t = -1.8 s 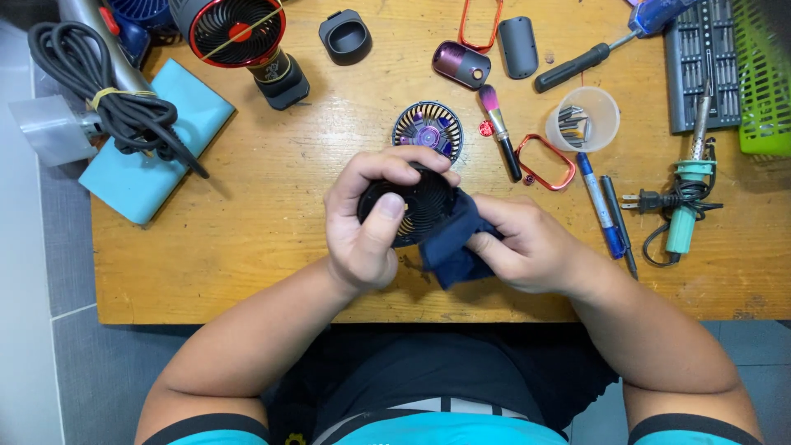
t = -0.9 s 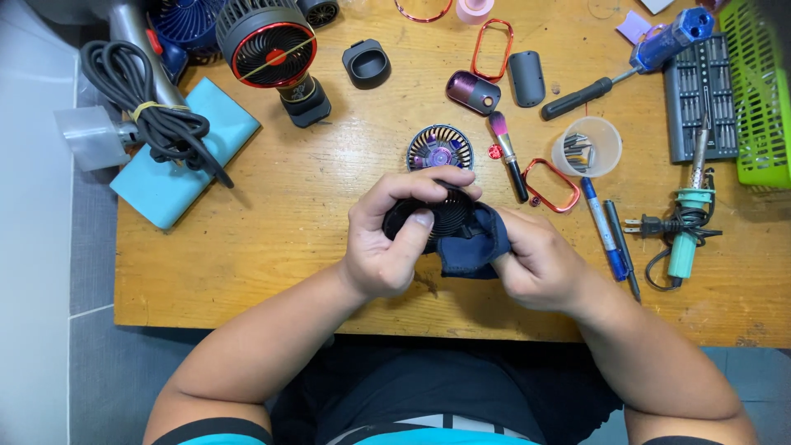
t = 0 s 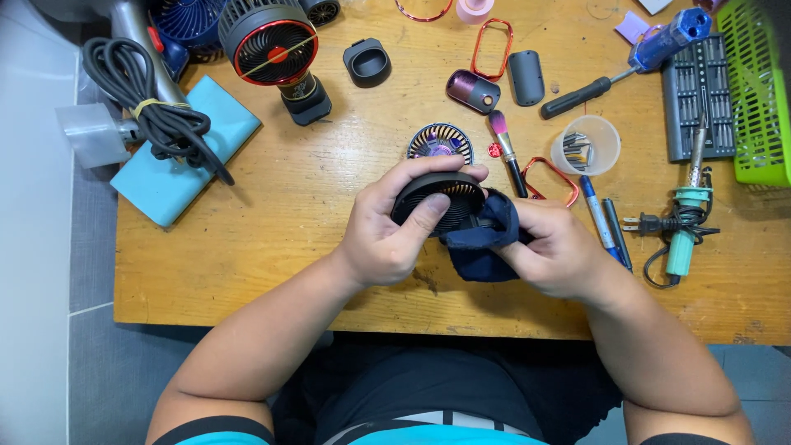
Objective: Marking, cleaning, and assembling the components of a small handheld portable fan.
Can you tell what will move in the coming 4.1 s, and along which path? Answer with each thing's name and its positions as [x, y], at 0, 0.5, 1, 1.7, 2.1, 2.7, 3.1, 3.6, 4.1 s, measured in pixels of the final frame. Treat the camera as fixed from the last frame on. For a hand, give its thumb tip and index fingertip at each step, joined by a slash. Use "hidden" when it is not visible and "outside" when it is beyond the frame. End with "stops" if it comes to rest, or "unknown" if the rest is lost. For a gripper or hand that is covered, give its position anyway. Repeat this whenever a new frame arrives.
black fan front grille cover with handle shell: [442, 208] [449, 223] [449, 217] [446, 210] [460, 235] [455, 220] [450, 217] [491, 205] [493, 194]
navy blue cleaning cloth: [482, 242] [485, 253] [494, 239] [493, 239] [481, 280] [483, 272] [519, 191] [529, 205] [516, 216]
left hand: [447, 196]/[463, 158] [454, 212]/[469, 179] [453, 213]/[468, 182] [444, 195]/[456, 173] [469, 238]/[481, 221] [450, 211]/[460, 195] [457, 195]/[456, 165] [484, 259]/[487, 227] [476, 250]/[473, 279]
right hand: [483, 237]/[483, 249] [479, 257]/[470, 262] [486, 240]/[483, 242] [488, 223]/[500, 255] [482, 279]/[478, 291] [487, 255]/[491, 276] [519, 207]/[501, 213] [540, 172]/[523, 177] [500, 196]/[509, 186]

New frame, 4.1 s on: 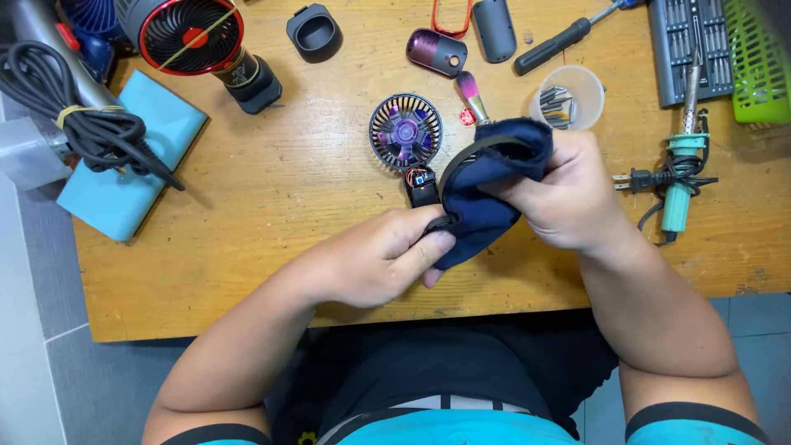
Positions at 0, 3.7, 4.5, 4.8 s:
black fan front grille cover with handle shell: [460, 171] [479, 183] [470, 185] [471, 177]
navy blue cleaning cloth: [488, 192] [525, 171] [517, 179] [513, 182]
right hand: [468, 170]/[478, 159] [538, 159]/[524, 149] [531, 168]/[520, 159] [526, 162]/[512, 143]

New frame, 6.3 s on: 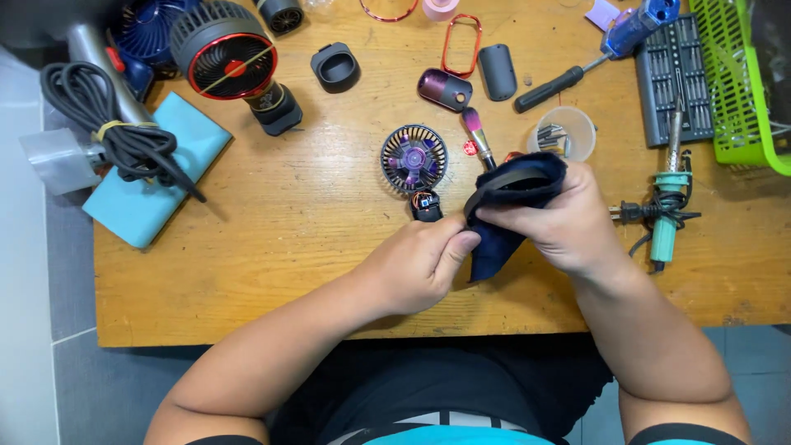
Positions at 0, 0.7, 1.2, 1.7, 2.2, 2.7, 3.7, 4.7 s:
black fan front grille cover with handle shell: [484, 195] [474, 196] [476, 197] [476, 208] [477, 204] [465, 207] [470, 199] [386, 132]
navy blue cleaning cloth: [507, 208] [503, 201] [507, 217] [511, 213] [504, 213] [511, 203] [495, 202] [465, 272]
left hand: [473, 233]/[468, 245] [465, 230]/[458, 254] [454, 233]/[448, 246] [459, 247]/[446, 253] [453, 236]/[449, 247] [450, 230]/[445, 247] [448, 236]/[436, 252] [370, 161]/[417, 135]
right hand: [476, 211]/[494, 187] [465, 211]/[485, 186] [486, 230]/[478, 199] [476, 232]/[476, 207] [470, 231]/[474, 180] [486, 207]/[494, 180] [465, 224]/[474, 187] [486, 285]/[507, 212]

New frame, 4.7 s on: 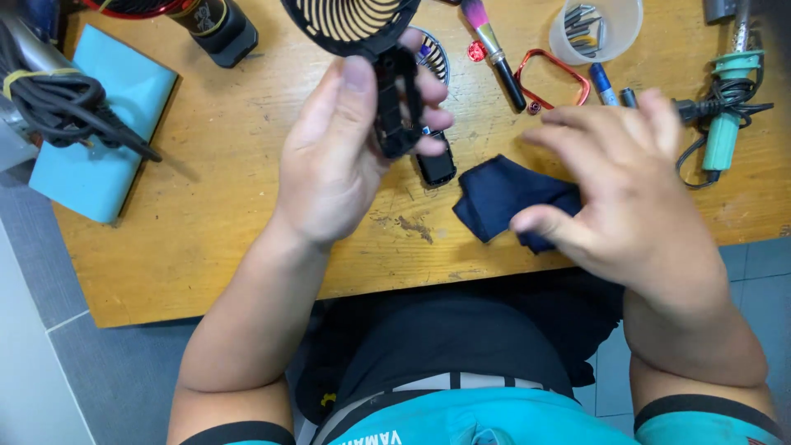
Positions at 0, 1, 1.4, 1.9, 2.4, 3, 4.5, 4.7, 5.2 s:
black fan front grille cover with handle shell: [368, 31] [495, 37] [445, 83] [422, 114] [424, 110] [422, 112] [435, 102] [447, 89] [445, 91]
fan body with purple blades and battery: [430, 93] [430, 93] [411, 124] [411, 121] [413, 117] [412, 119] [426, 110] [440, 97] [440, 98]
left hand: [349, 74]/[412, 35] [355, 126]/outside [397, 144]/[367, 14] [407, 160]/[368, 26] [405, 156]/[378, 48] [398, 153]/[376, 57] [414, 155]/[384, 52] [429, 148]/[397, 32] [414, 100]/[394, 33]
right hand: [508, 229]/[532, 136] [513, 72]/[495, 70] [467, 137]/[492, 85] [451, 154]/[465, 103] [452, 151]/[466, 101] [454, 155]/[465, 102] [467, 149]/[473, 87] [479, 140]/[495, 76] [478, 137]/[502, 77]

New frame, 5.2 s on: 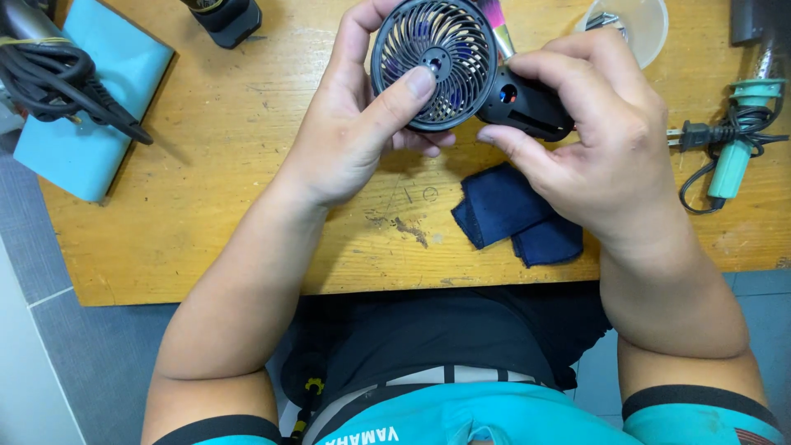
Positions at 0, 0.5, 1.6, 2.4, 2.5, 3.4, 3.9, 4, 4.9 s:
black fan front grille cover with handle shell: [455, 74] [455, 73] [437, 69] [433, 66] [432, 64] [412, 75] [448, 105] [446, 103] [441, 59]
fan body with purple blades and battery: [450, 82] [448, 84] [426, 106] [424, 108] [422, 107] [408, 80] [446, 107] [444, 105] [405, 89]
left hand: [422, 82]/[403, 7] [389, 65]/[403, 1] [371, 43]/[420, 23] [357, 36]/[420, 37] [357, 32]/[420, 33] [350, 57]/outside [411, 81]/[425, 13] [409, 75]/[423, 7] [455, 175]/[460, 95]
right hand: [487, 126]/[517, 61] [485, 123]/[518, 60] [485, 138]/[518, 70] [476, 146]/[508, 73] [485, 123]/[511, 61] [534, 88]/[496, 91] [492, 137]/[464, 143] [499, 122]/[472, 152] [498, 145]/[495, 71]

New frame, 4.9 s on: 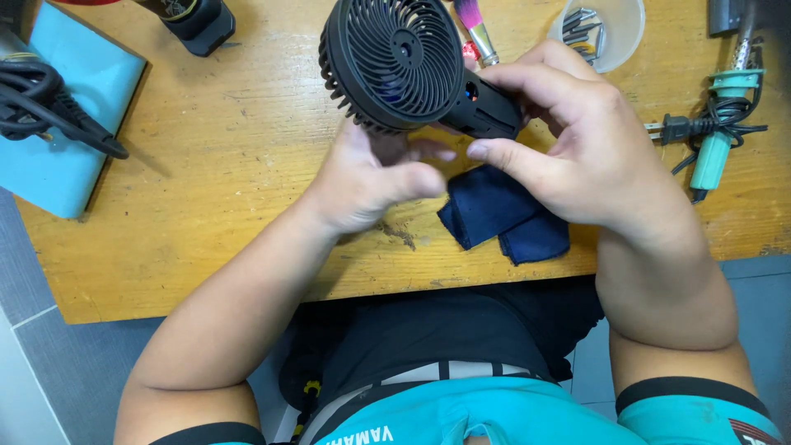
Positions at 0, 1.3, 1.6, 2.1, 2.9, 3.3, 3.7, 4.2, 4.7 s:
left hand: [439, 186]/[440, 105] [450, 138]/[455, 104] [449, 141]/[456, 104] [450, 144]/[459, 93] [453, 145]/[462, 115] [454, 144]/[462, 105] [453, 149]/[458, 138] [451, 145]/[460, 114] [454, 137]/[462, 104]
right hand: [481, 152]/[476, 79] [473, 136]/[460, 79] [471, 144]/[469, 86] [469, 147]/[475, 89] [475, 154]/[478, 97] [476, 145]/[471, 91] [473, 155]/[478, 102] [476, 148]/[474, 94] [477, 143]/[475, 83]

